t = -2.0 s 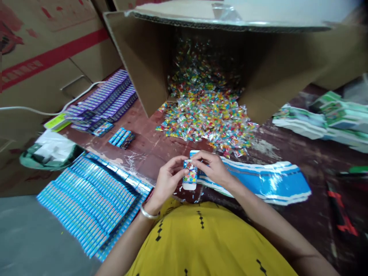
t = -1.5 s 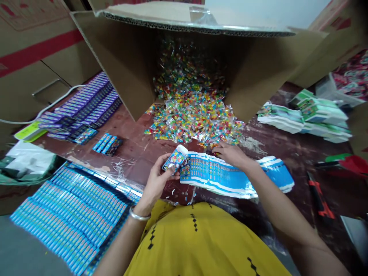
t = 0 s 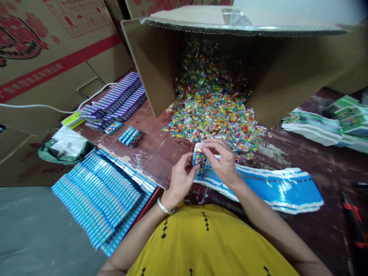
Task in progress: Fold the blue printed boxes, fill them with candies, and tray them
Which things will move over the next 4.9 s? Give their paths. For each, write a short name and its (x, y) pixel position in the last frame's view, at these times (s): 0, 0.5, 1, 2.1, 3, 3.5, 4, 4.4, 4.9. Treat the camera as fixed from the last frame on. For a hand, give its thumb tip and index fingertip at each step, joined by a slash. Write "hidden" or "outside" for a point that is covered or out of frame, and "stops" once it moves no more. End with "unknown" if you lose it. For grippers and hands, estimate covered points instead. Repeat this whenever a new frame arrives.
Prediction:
small blue printed candy box: (199, 156) (200, 160) (201, 165) (198, 167) (137, 138) stops
small blue printed candy box: hidden hidden hidden hidden hidden (198, 167) (200, 164) (195, 158) (193, 158)
left hand: (199, 166)/(196, 156) (202, 168)/(196, 152) (202, 170)/(191, 155) (198, 173)/(194, 157) (137, 141)/(133, 140) (191, 171)/(181, 159) (201, 178)/(193, 162) (201, 168)/(199, 153) (195, 165)/(198, 163)
right hand: (205, 149)/(202, 146) (204, 156)/(202, 152) (199, 154)/(203, 154) (200, 156)/(201, 161) (202, 165)/(201, 147) (211, 152)/(208, 152) (201, 152)/(200, 152) (201, 157)/(197, 151) (199, 162)/(201, 157)

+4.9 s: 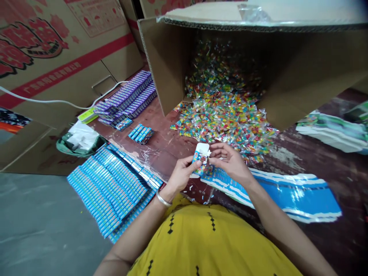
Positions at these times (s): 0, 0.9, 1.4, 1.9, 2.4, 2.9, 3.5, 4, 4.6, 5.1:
small blue printed candy box: (201, 157) (203, 167) (202, 168) (200, 168) (199, 163) (200, 161) (207, 162) (206, 160) (207, 166) (206, 167)
clear-wrapped colorful candy: hidden hidden hidden hidden hidden (245, 151) (225, 148) hidden hidden hidden
left hand: (203, 164)/(206, 162) (204, 167)/(200, 156) (202, 168)/(196, 155) (200, 165)/(198, 155) (197, 164)/(192, 154) (201, 166)/(200, 160) (203, 170)/(204, 161) (204, 166)/(199, 150) (207, 168)/(202, 157) (204, 168)/(197, 156)
right hand: (208, 161)/(208, 157) (207, 157)/(208, 157) (203, 155)/(206, 156) (201, 174)/(200, 156) (236, 160)/(236, 151) (242, 152)/(245, 153) (218, 153)/(219, 156) (211, 157)/(205, 152) (209, 157)/(207, 154) (203, 157)/(205, 156)

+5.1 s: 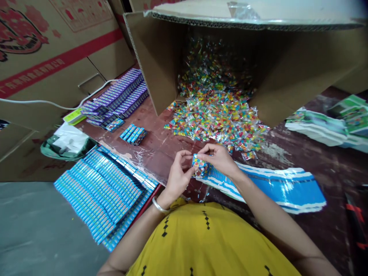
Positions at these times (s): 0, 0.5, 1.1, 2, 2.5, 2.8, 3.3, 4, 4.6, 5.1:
small blue printed candy box: (200, 166) (194, 163) (152, 144) (144, 138) stops
left hand: (199, 167)/(191, 155) (195, 164)/(191, 154) (154, 147)/(152, 146) (203, 179)/(195, 163) (202, 179)/(195, 164) (201, 179)/(194, 165) (210, 172)/(201, 152) (202, 170)/(206, 168) (197, 162)/(191, 146) (200, 168)/(198, 159)
right hand: (197, 156)/(200, 155) (194, 170)/(192, 154) (197, 165)/(200, 140) (208, 151)/(205, 151) (204, 155)/(201, 150) (205, 155)/(202, 149) (209, 148)/(209, 151) (205, 174)/(201, 170) (203, 159)/(204, 147) (204, 158)/(200, 158)

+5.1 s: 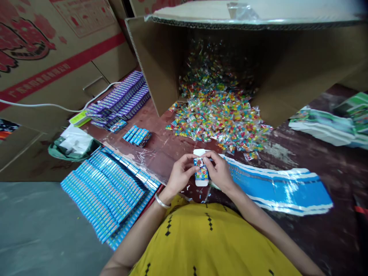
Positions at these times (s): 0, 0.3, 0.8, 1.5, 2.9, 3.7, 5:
small blue printed candy box: (201, 169) (199, 168) (199, 169) (195, 164) (206, 162) (203, 168) (194, 163)
left hand: (201, 168)/(199, 159) (198, 166)/(190, 156) (199, 169)/(192, 157) (190, 161)/(184, 157) (207, 169)/(203, 159) (204, 168)/(195, 158) (195, 163)/(191, 160)
right hand: (205, 159)/(201, 159) (203, 157)/(203, 154) (198, 156)/(202, 159) (234, 147)/(234, 148) (212, 151)/(210, 153) (204, 157)/(205, 155) (197, 176)/(193, 149)

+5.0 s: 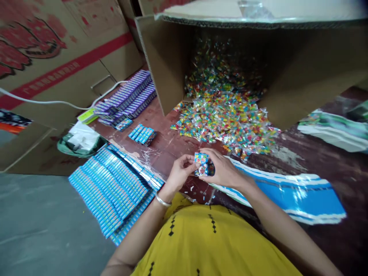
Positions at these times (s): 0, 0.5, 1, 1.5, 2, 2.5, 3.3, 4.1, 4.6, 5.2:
small blue printed candy box: (201, 164) (155, 136) (156, 139) stops
small blue printed candy box: hidden hidden (211, 165) (211, 165) (211, 160) (202, 159) (205, 166) (207, 168) (206, 170) (206, 171)
left hand: (201, 164)/(197, 161) (154, 138)/(151, 135) (210, 180)/(204, 159) (209, 180)/(203, 158) (217, 173)/(209, 154) (203, 168)/(207, 157) (207, 173)/(211, 170) (208, 170)/(204, 157) (205, 167)/(197, 159) (205, 171)/(201, 156)
right hand: (202, 177)/(200, 150) (212, 171)/(211, 150) (220, 150)/(217, 152) (214, 153)/(211, 151) (217, 150)/(214, 152) (207, 170)/(203, 151) (213, 167)/(210, 165) (209, 161)/(207, 155) (211, 157)/(211, 155) (205, 157)/(209, 159)

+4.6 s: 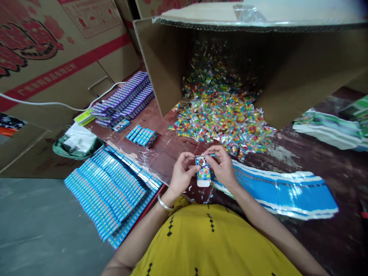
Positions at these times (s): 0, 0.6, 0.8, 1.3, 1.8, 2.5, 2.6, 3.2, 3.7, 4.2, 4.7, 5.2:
small blue printed candy box: (203, 169) (203, 170) (201, 171) (197, 164) (201, 157) (210, 162) (208, 159) (207, 165) (206, 165) (202, 163) (174, 146) (155, 140)
left hand: (202, 167)/(194, 158) (202, 170)/(197, 156) (200, 168)/(199, 156) (193, 159)/(186, 155) (199, 164)/(199, 161) (210, 165)/(207, 159) (209, 164)/(202, 152) (208, 166)/(200, 154) (206, 167)/(200, 154) (202, 164)/(198, 152) (176, 150)/(172, 148) (174, 149)/(166, 140)
right hand: (207, 157)/(207, 154) (201, 156)/(206, 159) (202, 157)/(205, 161) (246, 144)/(248, 144) (252, 142)/(252, 143) (213, 150)/(210, 152) (213, 151)/(209, 148) (210, 155)/(213, 151) (206, 154)/(209, 155) (202, 174)/(202, 152) (198, 170)/(200, 141) (223, 157)/(220, 149)

